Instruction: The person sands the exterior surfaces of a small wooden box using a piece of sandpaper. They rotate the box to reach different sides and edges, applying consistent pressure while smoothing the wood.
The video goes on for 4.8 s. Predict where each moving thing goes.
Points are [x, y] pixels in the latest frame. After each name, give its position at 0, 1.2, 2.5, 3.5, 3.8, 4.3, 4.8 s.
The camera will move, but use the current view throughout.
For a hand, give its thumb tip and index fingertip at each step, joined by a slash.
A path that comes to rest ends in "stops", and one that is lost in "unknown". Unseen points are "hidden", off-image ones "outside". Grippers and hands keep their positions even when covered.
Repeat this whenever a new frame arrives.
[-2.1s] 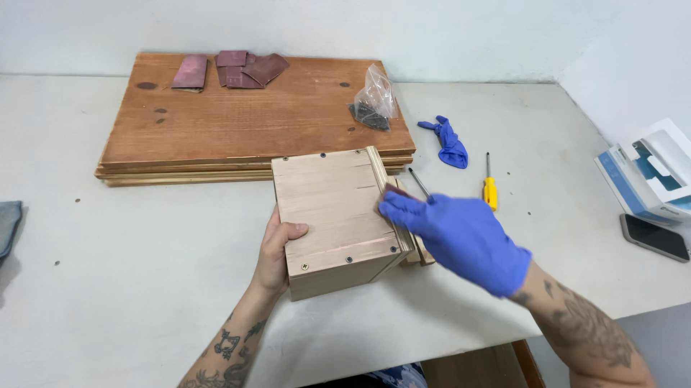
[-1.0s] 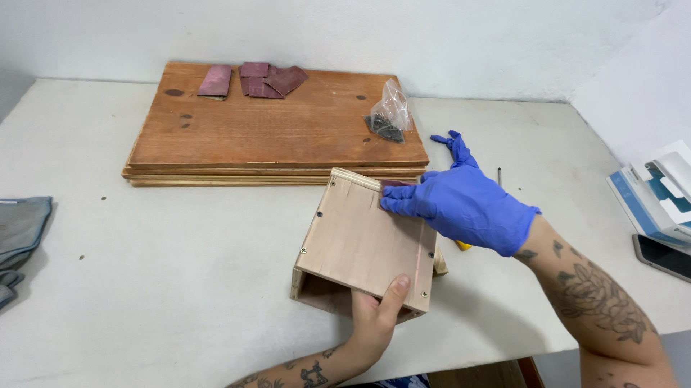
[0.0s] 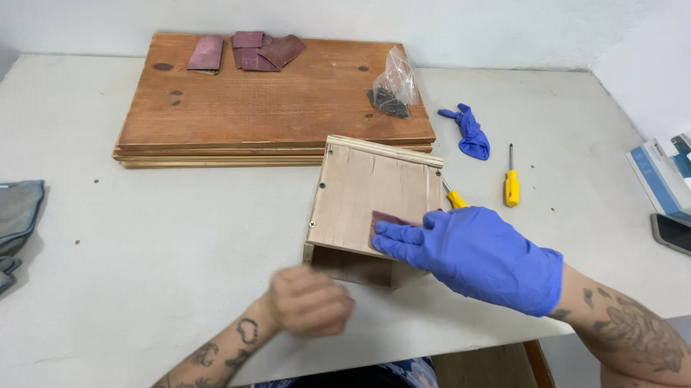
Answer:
folded maroon sandpaper piece: [388, 224] [350, 218] [361, 213] [368, 214] [440, 210] [393, 206] [343, 191]
left hand: [346, 314]/[345, 309] [324, 174]/[342, 161] [322, 175]/[321, 143] [325, 175]/[320, 143] [322, 174]/[333, 155] [320, 172]/[332, 156] [319, 168]/[332, 158]
right hand: [447, 248]/[376, 240] [392, 236]/[339, 235] [419, 226]/[350, 231] [418, 225]/[361, 235] [503, 224]/[433, 219] [439, 222]/[395, 228] [386, 208]/[347, 212]

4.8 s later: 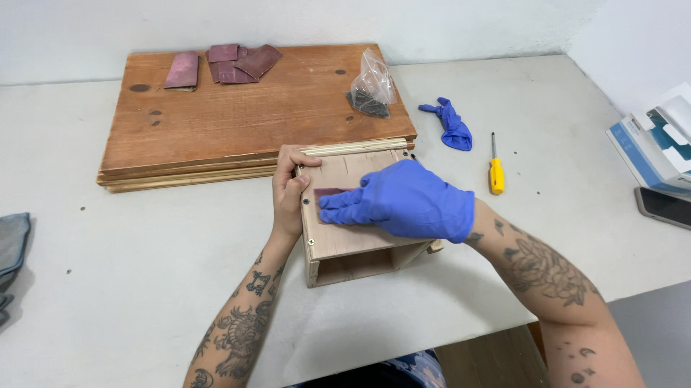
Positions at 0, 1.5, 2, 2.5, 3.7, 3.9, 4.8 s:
folded maroon sandpaper piece: [329, 197] [367, 190] [375, 186] [376, 198] [352, 174] [327, 162] [332, 151]
left hand: [304, 176]/[316, 165] [306, 178]/[308, 159] [308, 179]/[303, 156] [309, 177]/[305, 155] [255, 174]/[254, 171] [241, 170]/[244, 186] [290, 153]/[319, 144]
right hand: [373, 210]/[335, 217] [414, 202]/[373, 211] [420, 196]/[372, 201] [430, 208]/[378, 212] [400, 188]/[346, 193] [359, 181]/[324, 184] [354, 177]/[314, 163]

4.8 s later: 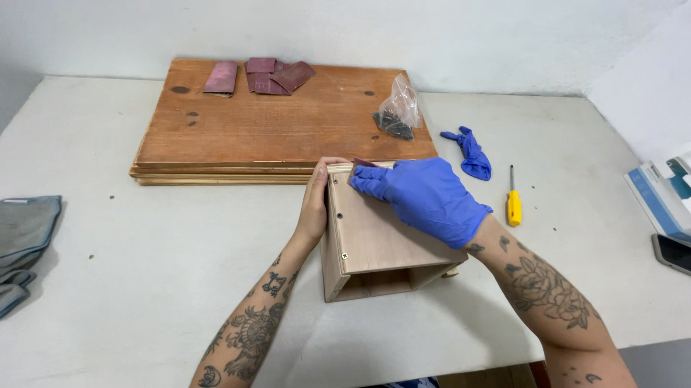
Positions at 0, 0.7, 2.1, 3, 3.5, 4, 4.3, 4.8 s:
folded maroon sandpaper piece: [363, 167] [347, 179] [344, 173] [357, 187] [372, 224] [335, 222] [333, 218] [413, 215]
left hand: [321, 165]/[348, 159] [317, 170]/[343, 168] [326, 165]/[351, 164] [332, 171]/[347, 175] [330, 170]/[341, 162] [346, 181]/[349, 164] stops
right hand: [381, 194]/[344, 177] [374, 208]/[334, 190] [366, 209]/[331, 188] [372, 207]/[330, 191] [417, 253]/[369, 245] [354, 238]/[329, 231] [345, 222]/[331, 212] [464, 226]/[413, 234]

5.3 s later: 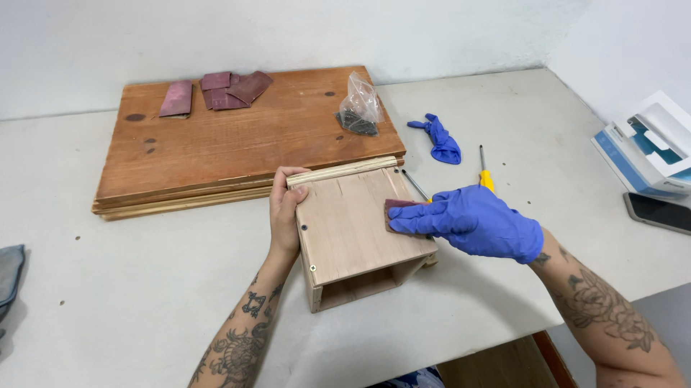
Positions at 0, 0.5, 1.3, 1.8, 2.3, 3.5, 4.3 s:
small plywood box: [361, 232] [360, 233] [324, 227] [325, 227] [325, 228] [333, 226] [332, 225]
folded maroon sandpaper piece: [398, 209] [453, 240] [403, 198] [376, 192] [333, 161] [328, 158] [317, 145]
left hand: [305, 189]/[308, 174] [306, 188]/[310, 171] [314, 161]/[314, 140] [309, 171]/[320, 146] [308, 171]/[322, 145] [346, 202]/[303, 140] [351, 200]/[301, 142]
right hand: [441, 228]/[399, 227] [456, 245]/[451, 229] [422, 229]/[401, 211] [418, 214]/[377, 210] [363, 187]/[323, 181] [352, 183]/[317, 179] [335, 176]/[315, 166]

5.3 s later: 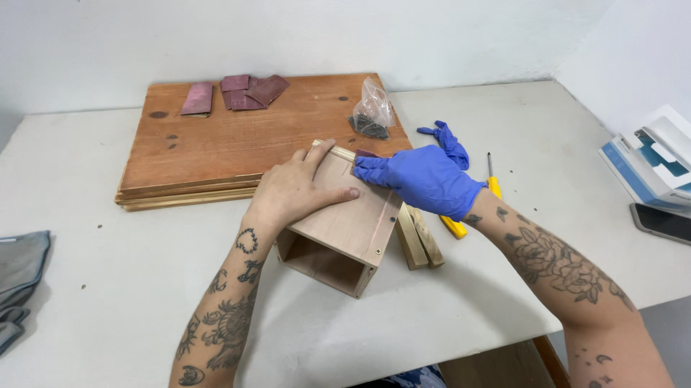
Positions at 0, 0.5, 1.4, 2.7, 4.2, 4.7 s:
folded maroon sandpaper piece: [365, 157] [364, 149] [407, 168] [414, 182] [412, 200] [410, 200]
right hand: [400, 185]/[353, 170] [378, 183]/[351, 160] [437, 198]/[398, 179] [413, 215]/[402, 188] [412, 243]/[397, 209] [405, 238]/[396, 211]

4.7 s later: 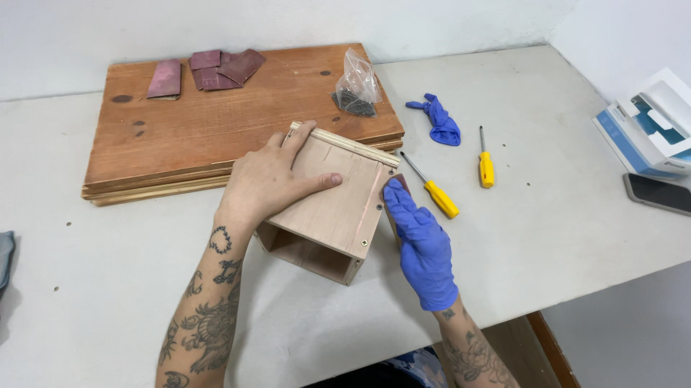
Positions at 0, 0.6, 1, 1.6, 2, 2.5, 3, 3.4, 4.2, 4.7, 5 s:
folded maroon sandpaper piece: [398, 183] [407, 210] [388, 213] [379, 207] [382, 208] [385, 228] [379, 229] [376, 239] [381, 224] [385, 198] [392, 202]
right hand: [395, 223]/[385, 196] [401, 250]/[398, 221] [415, 262]/[375, 225] [403, 259]/[366, 221] [402, 258]/[368, 222] [398, 269]/[375, 240] [391, 270]/[366, 245] [397, 281]/[363, 253] [393, 260]/[371, 237] [389, 238]/[373, 213] [385, 238]/[381, 208]

